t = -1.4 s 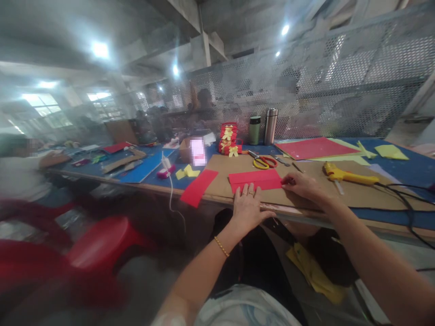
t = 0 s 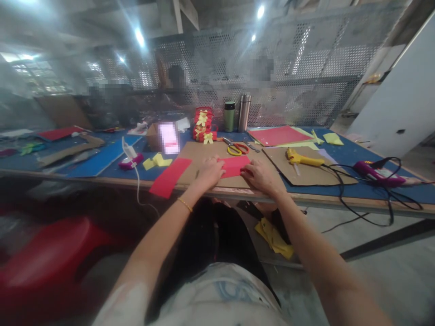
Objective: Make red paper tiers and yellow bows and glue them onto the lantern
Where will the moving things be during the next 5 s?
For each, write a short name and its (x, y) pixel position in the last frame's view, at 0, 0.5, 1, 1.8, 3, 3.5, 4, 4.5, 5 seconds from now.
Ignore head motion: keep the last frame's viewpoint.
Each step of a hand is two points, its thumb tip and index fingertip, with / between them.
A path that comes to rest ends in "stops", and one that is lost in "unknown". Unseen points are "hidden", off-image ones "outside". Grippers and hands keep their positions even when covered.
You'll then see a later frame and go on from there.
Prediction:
red paper sheet with fold creases: (231, 167) (231, 168) (232, 168) (218, 177) (234, 170) stops
left hand: (225, 171)/(222, 166) (223, 168)/(221, 170) (229, 165)/(232, 166) (210, 169)/(217, 161) (213, 172)/(208, 177) (214, 163)/(210, 167) (214, 166)/(218, 165) stops
right hand: (241, 173)/(241, 174) (242, 172)/(241, 174) (242, 172)/(241, 175) (237, 180)/(225, 181) (254, 176)/(257, 185) (253, 170)/(255, 173) (254, 171)/(252, 172) stops

